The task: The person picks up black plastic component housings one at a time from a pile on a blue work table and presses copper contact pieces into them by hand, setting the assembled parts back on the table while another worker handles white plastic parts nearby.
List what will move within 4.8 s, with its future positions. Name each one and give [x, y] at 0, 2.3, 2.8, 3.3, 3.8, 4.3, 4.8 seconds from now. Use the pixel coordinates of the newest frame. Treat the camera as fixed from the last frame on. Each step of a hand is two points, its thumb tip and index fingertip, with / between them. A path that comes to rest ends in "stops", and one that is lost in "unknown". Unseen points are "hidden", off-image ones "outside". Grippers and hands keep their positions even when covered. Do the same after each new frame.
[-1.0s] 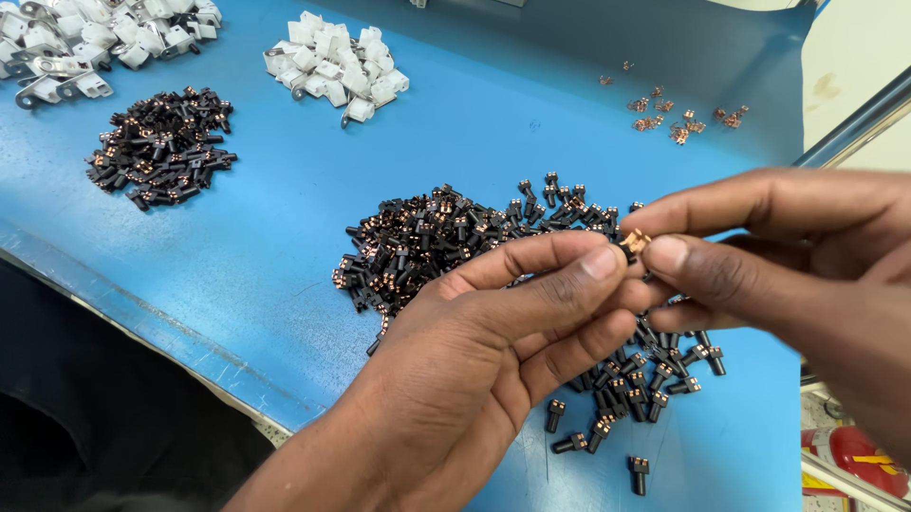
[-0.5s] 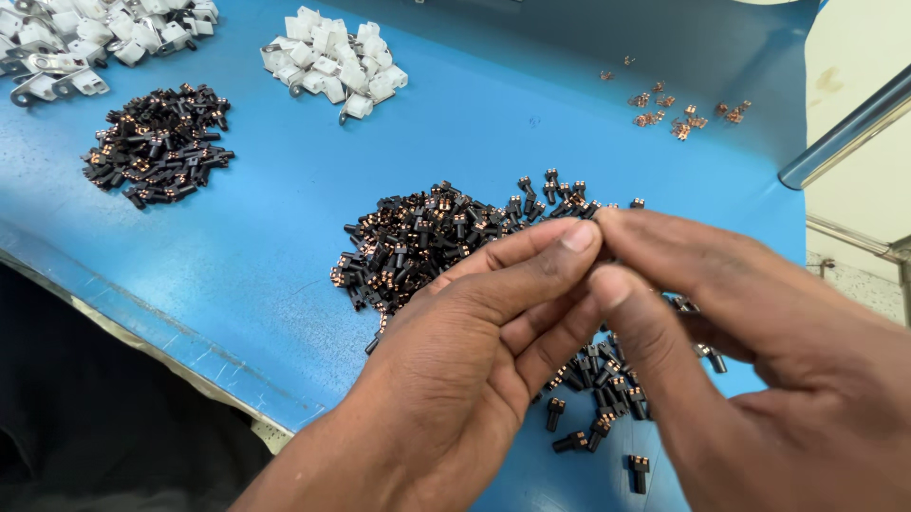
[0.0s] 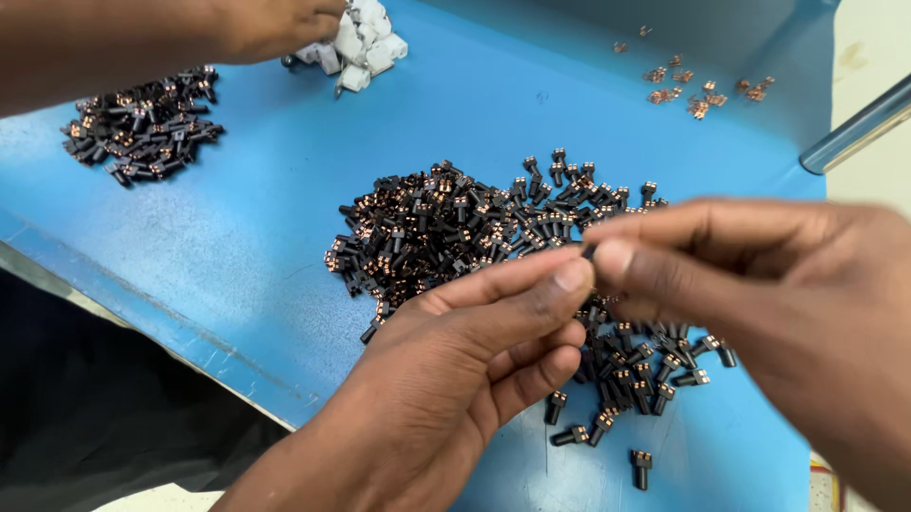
handful of black plastic housings: hidden hidden hidden hidden [552, 323] [569, 334] [580, 361]
black plastic housing: hidden hidden hidden hidden hidden [610, 264] [699, 248]
right hand: [641, 239]/[629, 231] [731, 205]/[742, 224] [732, 205]/[743, 225] [734, 205]/[747, 220] [798, 214]/[764, 227] [758, 258]/[722, 260] [774, 229]/[712, 234]

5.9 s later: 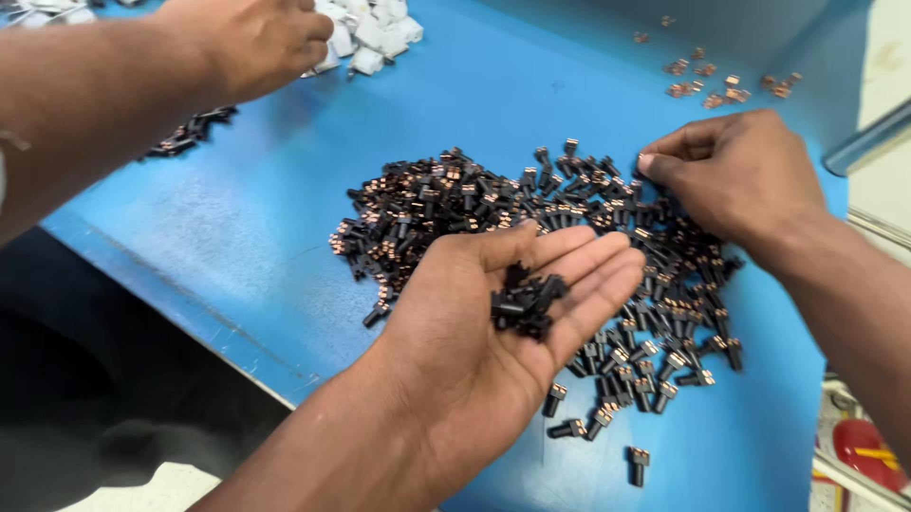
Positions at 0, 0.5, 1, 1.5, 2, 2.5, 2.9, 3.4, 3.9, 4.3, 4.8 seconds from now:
handful of black plastic housings: [525, 302] [555, 314] [515, 324] [518, 316] [516, 323] [517, 321] [526, 320] [531, 322] [541, 328] [525, 352] [498, 344]
black plastic housing: hidden [579, 296] [575, 245] [585, 240] [597, 236] [600, 237] [613, 241] [622, 238] [632, 231] [656, 268] [604, 249]
copper contact piece: hidden hidden hidden hidden hidden hidden hidden [704, 175] [707, 173] [672, 269] [611, 246]
left hand: [523, 228]/[584, 239] [591, 231]/[630, 252] [550, 238]/[569, 264] [558, 233]/[578, 251] [563, 239]/[593, 255] [567, 240]/[593, 253] [580, 244]/[604, 257] [585, 244]/[614, 258] [602, 231]/[633, 249] [615, 260]/[647, 283] [567, 250]/[602, 263]
right hand: [642, 168]/[647, 158] [612, 295]/[601, 278] [745, 117]/[719, 88] [771, 150]/[779, 130] [737, 179]/[744, 166] [740, 180]/[765, 148] [722, 180]/[742, 176] [714, 177]/[735, 176] [743, 175]/[712, 185] [709, 240]/[676, 246] [643, 242]/[624, 234]

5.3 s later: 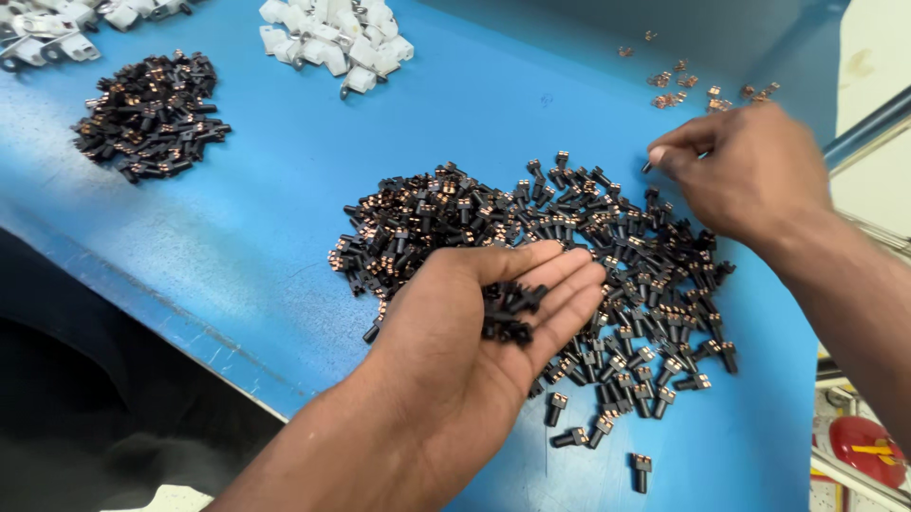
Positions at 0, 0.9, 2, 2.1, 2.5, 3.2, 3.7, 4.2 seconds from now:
handful of black plastic housings: [510, 313] [524, 359] [535, 353] [533, 361] [529, 371] [527, 342] [524, 348] [525, 360]
black plastic housing: hidden [605, 281] [640, 238] [637, 240] [615, 246] [607, 212] [629, 218] [642, 250]
copper contact piece: [691, 163] [691, 163] [663, 228] [656, 240] [626, 242] [620, 210] [647, 217] hidden
left hand: [521, 250]/[566, 257] [574, 259]/[601, 267] [595, 237]/[636, 257] [595, 236]/[629, 266] [579, 235]/[610, 262] [575, 210]/[603, 223] [593, 220]/[625, 234] [602, 242]/[635, 254]
right hand: [650, 161]/[657, 156] [641, 286]/[633, 258] [695, 249]/[680, 214] [686, 259]/[668, 220] [648, 248]/[639, 223] [639, 218]/[631, 198] [662, 239]/[655, 205] [657, 253]/[651, 227]

